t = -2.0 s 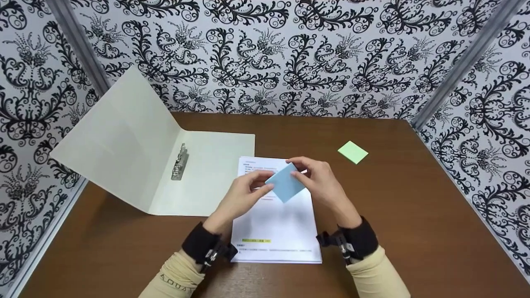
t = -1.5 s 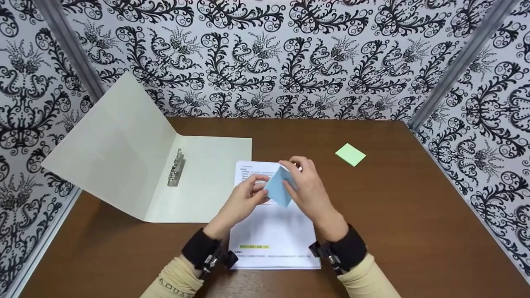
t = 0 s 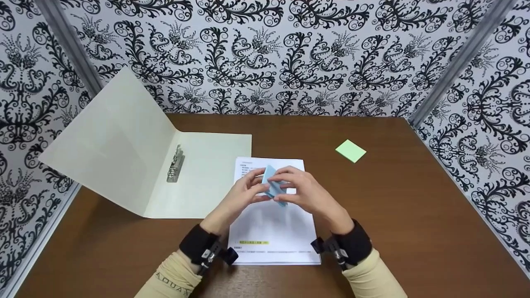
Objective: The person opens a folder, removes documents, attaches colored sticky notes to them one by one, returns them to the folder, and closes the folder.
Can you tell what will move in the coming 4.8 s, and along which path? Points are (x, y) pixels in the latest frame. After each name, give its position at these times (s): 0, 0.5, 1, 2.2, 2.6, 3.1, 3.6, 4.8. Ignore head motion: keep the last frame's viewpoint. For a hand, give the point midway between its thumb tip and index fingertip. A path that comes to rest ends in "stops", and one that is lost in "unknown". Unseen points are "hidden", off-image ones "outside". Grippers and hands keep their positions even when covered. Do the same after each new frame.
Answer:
blue sticky note pad: (273, 184) (268, 185) (263, 186) (259, 185) (258, 184) (259, 182) (260, 178) (278, 145)
single blue sticky note: hidden hidden (271, 183) (282, 179) (283, 177) (285, 175) (295, 166) (320, 163)
left hand: (270, 179) (272, 181) (267, 180) (260, 179) (258, 178) (257, 177) (254, 176) (272, 140)
right hand: (273, 193) (276, 190) (272, 191) (288, 178) (289, 176) (292, 174) (306, 164) (330, 162)

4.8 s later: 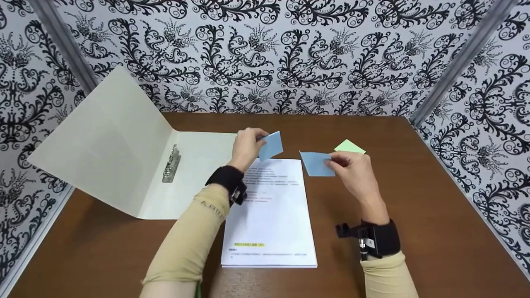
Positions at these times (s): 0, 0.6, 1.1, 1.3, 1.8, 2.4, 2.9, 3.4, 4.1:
single blue sticky note: (317, 164) (314, 165) (312, 167) (311, 168) (296, 166) (280, 175) (278, 190) (277, 195) (275, 206)
left hand: (268, 140) (265, 137) (265, 142) (268, 143) (287, 150) (279, 168) (278, 176) (275, 181) (271, 193)
right hand: (327, 162) (323, 164) (321, 165) (320, 166) (307, 167) (288, 187) (291, 178) (288, 185) (286, 196)

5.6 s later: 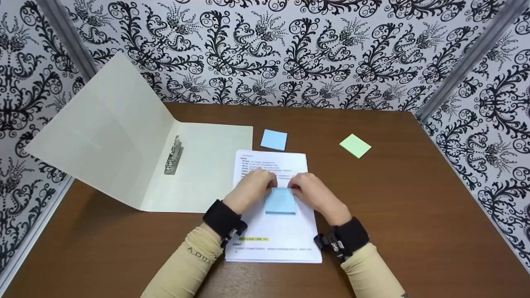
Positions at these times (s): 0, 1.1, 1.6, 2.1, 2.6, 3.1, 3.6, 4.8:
left hand: (274, 190) (267, 197) (267, 204) (267, 203) (266, 204) (259, 202) (260, 199) (260, 191)
right hand: (290, 192) (282, 205) (289, 205) (293, 203) (297, 202) (296, 201) (296, 199) (351, 148)

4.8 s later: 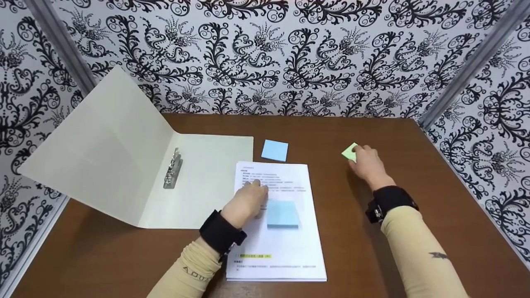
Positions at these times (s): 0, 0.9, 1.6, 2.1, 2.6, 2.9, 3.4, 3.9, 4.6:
green sticky note pad: (351, 152) (351, 155) (335, 163) (305, 174) (284, 176) (284, 175) (288, 178) (311, 168) (331, 180)
left hand: (261, 205) (262, 203) (261, 206) (270, 199) (281, 177) (279, 174) (281, 177) (290, 203) (306, 268)
right hand: (353, 159) (359, 155) (344, 159) (317, 168) (299, 184) (295, 184) (301, 178) (324, 171) (343, 181)

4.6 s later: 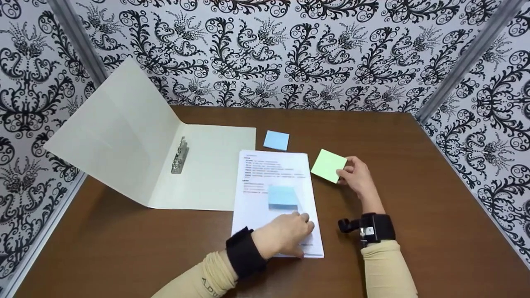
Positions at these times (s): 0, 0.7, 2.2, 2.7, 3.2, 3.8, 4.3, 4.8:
single blue sticky note: (282, 197) (280, 186) hidden hidden hidden hidden hidden hidden
green sticky note pad: (329, 166) (331, 167) (328, 165) (324, 163) (309, 159) (278, 165) (271, 166) (272, 168)
printed sheet with highlighted text and photo: (276, 203) (272, 181) (187, 168) (194, 171) stops
left hand: (305, 246) (302, 208) (134, 160) (140, 157) (222, 150) (274, 166) stops
right hand: (341, 169) (343, 169) (340, 168) (337, 166) (321, 164) (294, 169) (278, 171) (274, 181)

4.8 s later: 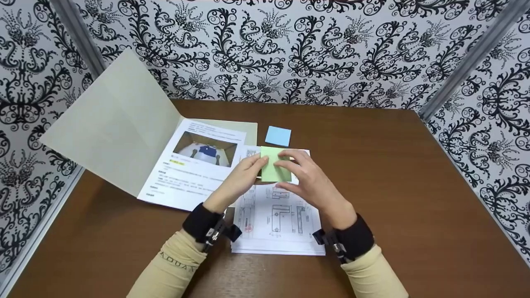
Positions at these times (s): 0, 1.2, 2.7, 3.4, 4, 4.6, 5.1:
green sticky note pad: (275, 165) (274, 170) (267, 169) (272, 166) (315, 186) (336, 192) (337, 195)
single green sticky note: hidden (278, 163) (296, 160) (348, 142) (361, 142) (374, 147) (373, 147)
left hand: (273, 161) (278, 168) (269, 163) (269, 161) (316, 177) (334, 183) (328, 183)
right hand: (277, 178) (281, 173) (304, 158) (355, 143) (369, 145) (383, 149) (382, 149)

